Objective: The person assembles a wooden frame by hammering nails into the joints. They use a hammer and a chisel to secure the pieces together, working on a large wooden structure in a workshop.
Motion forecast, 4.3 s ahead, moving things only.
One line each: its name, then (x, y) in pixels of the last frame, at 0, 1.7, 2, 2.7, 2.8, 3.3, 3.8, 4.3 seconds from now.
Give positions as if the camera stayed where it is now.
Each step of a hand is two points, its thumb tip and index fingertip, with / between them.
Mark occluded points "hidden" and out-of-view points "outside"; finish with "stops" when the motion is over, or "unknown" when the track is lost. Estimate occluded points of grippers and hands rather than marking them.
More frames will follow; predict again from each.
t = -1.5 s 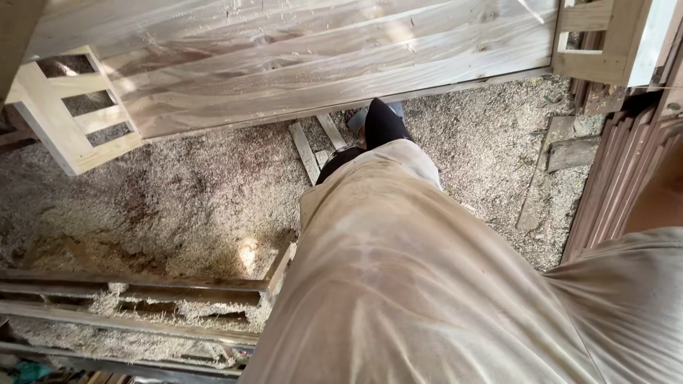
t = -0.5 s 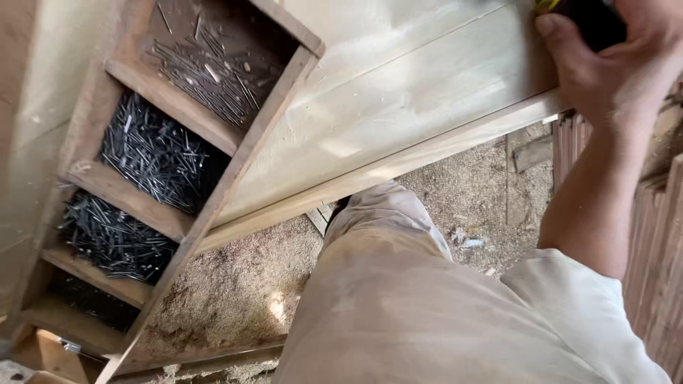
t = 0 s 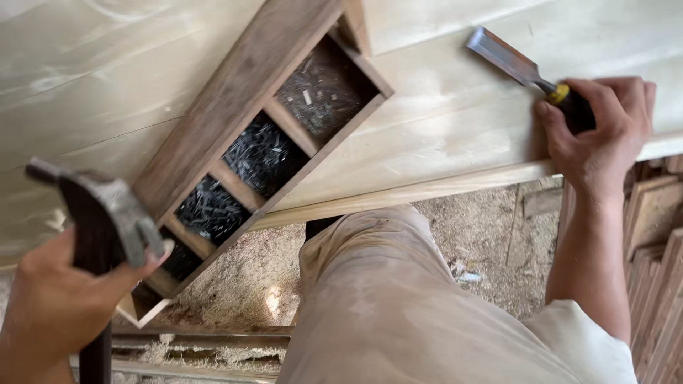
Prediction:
claw hammer with dark handle: (98, 256) outside outside (225, 149) (227, 142) (215, 141) stops
chisel with black and yellow handle: (546, 87) outside outside (596, 61) stops
wooden compartment box of nails: (245, 160) outside outside (302, 25) (302, 25) (302, 25) (302, 25) hidden
left hand: (148, 250)/(138, 246) (165, 20)/outside outside (276, 145)/(258, 128) (259, 130)/(242, 112) (233, 173)/(160, 175) (222, 172)/(152, 139) (314, 179)/(305, 170)
right hand: (556, 115)/(577, 99) outside outside outside outside (454, 20)/outside (430, 114)/(445, 47) (487, 105)/(493, 94)

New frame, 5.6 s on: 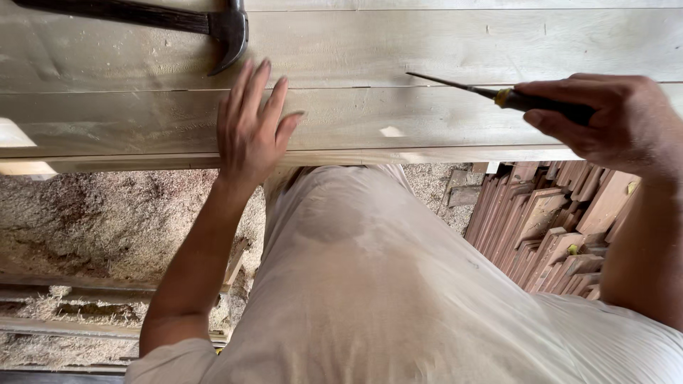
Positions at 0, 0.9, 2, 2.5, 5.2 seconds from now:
chisel with black and yellow handle: (502, 97) (502, 96) (450, 97) (443, 119) (386, 72)
long pale wooden plank: (309, 119) (309, 119) (309, 117) (280, 115) (272, 114)
left hand: (299, 115)/(279, 81) (286, 137)/(271, 106) (280, 133)/(264, 100) (273, 110)/(242, 75) (171, 2)/outside
right hand: (534, 116)/(526, 95) (539, 105)/(526, 85) (468, 119)/(468, 98) (462, 148)/(464, 121) (413, 82)/(413, 56)

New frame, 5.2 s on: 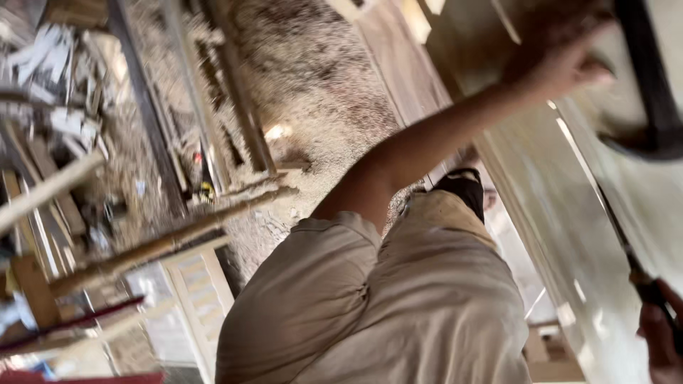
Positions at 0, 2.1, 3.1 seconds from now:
claw hammer with dark handle: (647, 75) (647, 75) outside
chisel with black and yellow handle: (637, 275) outside hidden
left hand: (636, 69)/outside (642, 33)/outside (626, 225)/(624, 207)
right hand: (634, 304)/(658, 292) outside (647, 355)/(629, 335)

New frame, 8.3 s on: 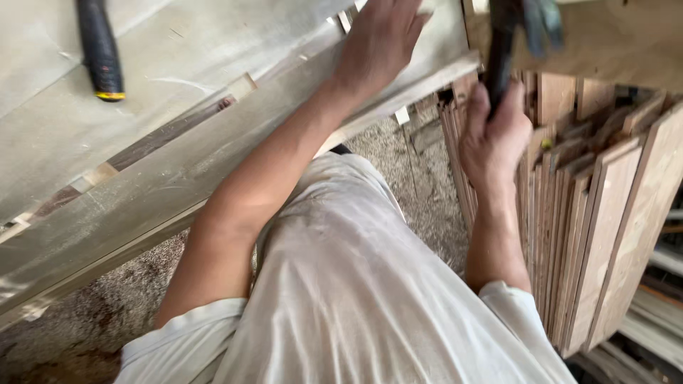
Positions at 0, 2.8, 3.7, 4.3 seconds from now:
claw hammer with dark handle: (498, 64) (477, 33) (502, 109) (493, 106)
right hand: (484, 91)/(485, 95) (464, 68)/(489, 56) (481, 127)/(476, 131) (479, 124)/(479, 129)

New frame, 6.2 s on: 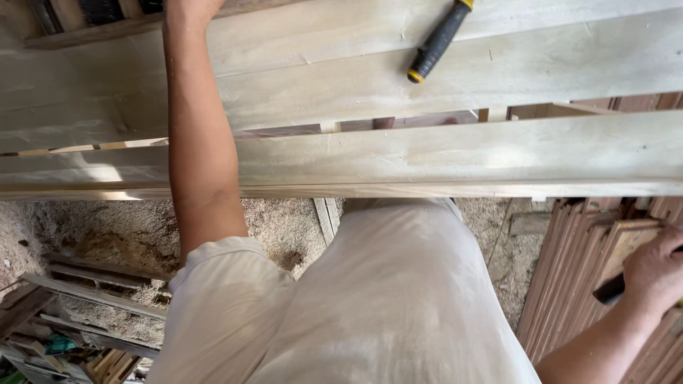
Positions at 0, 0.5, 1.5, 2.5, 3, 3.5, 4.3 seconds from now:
claw hammer with dark handle: (656, 265) outside (597, 318) (528, 194) (533, 195) (553, 219) (530, 259)
right hand: (681, 233)/(656, 248) (663, 232)/(636, 243) (544, 296)/(550, 268) (521, 212)/(528, 214) (518, 203)/(528, 213) (533, 222)/(531, 236) (518, 260)/(515, 264)

